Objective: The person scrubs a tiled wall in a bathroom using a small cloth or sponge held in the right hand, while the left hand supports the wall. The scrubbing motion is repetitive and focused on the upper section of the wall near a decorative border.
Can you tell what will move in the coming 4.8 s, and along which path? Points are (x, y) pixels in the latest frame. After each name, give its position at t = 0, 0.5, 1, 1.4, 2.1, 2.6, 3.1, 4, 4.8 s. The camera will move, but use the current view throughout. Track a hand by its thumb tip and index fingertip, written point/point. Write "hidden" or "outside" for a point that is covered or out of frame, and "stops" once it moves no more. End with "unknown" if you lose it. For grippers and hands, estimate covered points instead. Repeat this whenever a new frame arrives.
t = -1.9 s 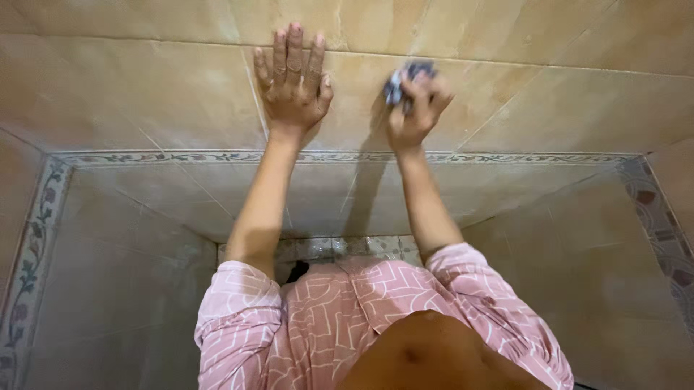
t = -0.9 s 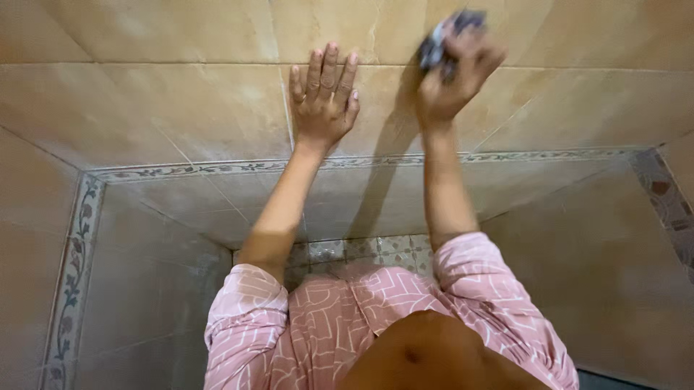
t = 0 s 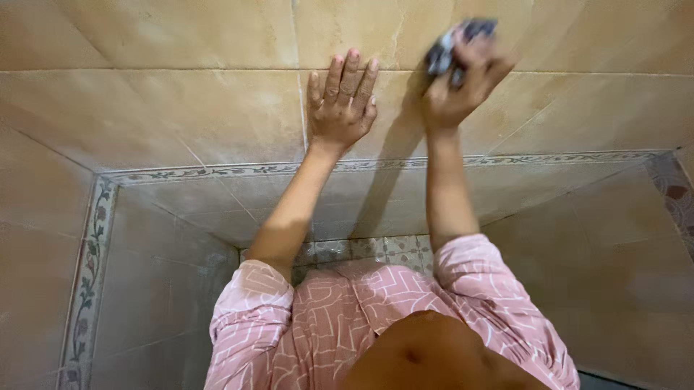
blue and white cleaning cloth: (455, 48) (401, 119) (438, 70) (422, 110) (440, 79) (435, 49) (409, 109) (425, 14) (374, 109)
left hand: (368, 96)/(372, 64) (367, 95)/(369, 61) (353, 92)/(347, 57) (302, 79)/(293, 42) (306, 84)/(300, 49) (309, 85)/(302, 49) (307, 85)/(300, 50) (306, 84)/(301, 48) (370, 116)/(370, 99)
right hand: (449, 62)/(452, 46) (402, 124)/(401, 112) (434, 89)/(435, 67) (421, 116)/(421, 103) (436, 92)/(438, 78) (435, 57)/(434, 44) (408, 110)/(409, 99) (434, 28)/(422, 9) (372, 137)/(371, 114)

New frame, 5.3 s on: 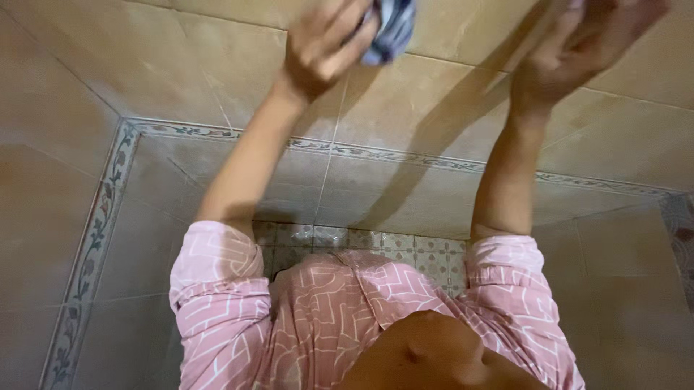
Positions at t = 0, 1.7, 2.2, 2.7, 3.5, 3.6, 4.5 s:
blue and white cleaning cloth: (384, 28) hidden (307, 99) (298, 58) outside outside outside
right hand: (575, 5)/outside (523, 55)/(572, 13) outside (509, 0)/outside (515, 10)/outside (512, 18)/outside (496, 55)/(540, 18)

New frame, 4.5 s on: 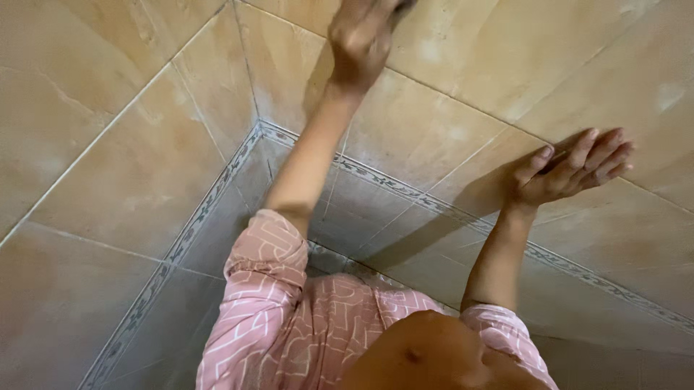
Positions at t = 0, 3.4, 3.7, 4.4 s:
left hand: (396, 9)/outside (327, 24)/(329, 1) outside (321, 13)/outside
right hand: (553, 148)/(597, 129) (585, 113)/(637, 82) (593, 116)/(647, 86) (604, 117)/(661, 90)

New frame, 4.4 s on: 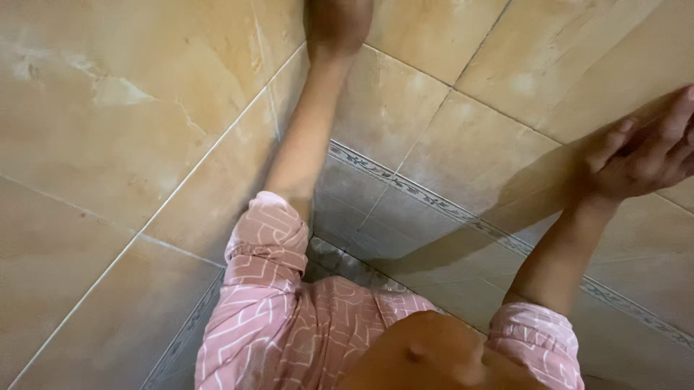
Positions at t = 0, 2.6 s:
left hand: (346, 18)/outside (367, 89)/(367, 58)
right hand: (635, 120)/outside (444, 50)/(453, 20)

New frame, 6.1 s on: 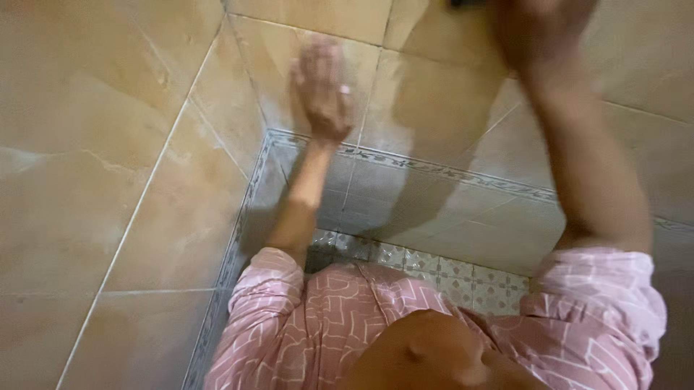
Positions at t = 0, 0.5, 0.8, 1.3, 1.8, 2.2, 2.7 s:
blue and white cleaning cloth: hidden (451, 38) (437, 75) (419, 119) (471, 35) (429, 115) (496, 30)
left hand: (341, 83)/(330, 48) (364, 80)/(354, 42) (352, 81)/(343, 43) (339, 80)/(330, 41) (334, 75)/(324, 37) (329, 69)/(317, 30) (321, 68)/(307, 29)

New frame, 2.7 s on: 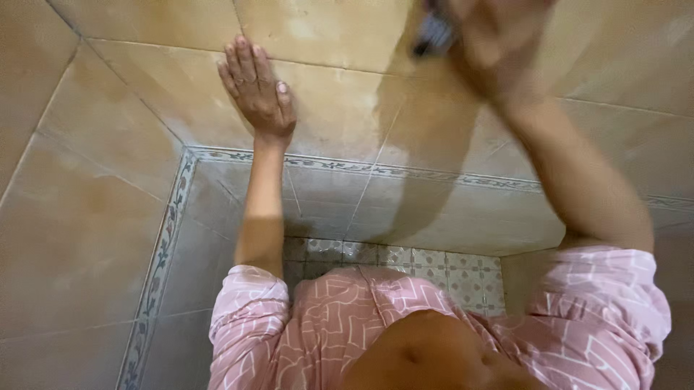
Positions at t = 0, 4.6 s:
blue and white cleaning cloth: (439, 29) (494, 46)
left hand: (277, 80)/(256, 43) (332, 106)/(317, 74)
right hand: (448, 15)/(453, 8) (501, 25)/(504, 8)

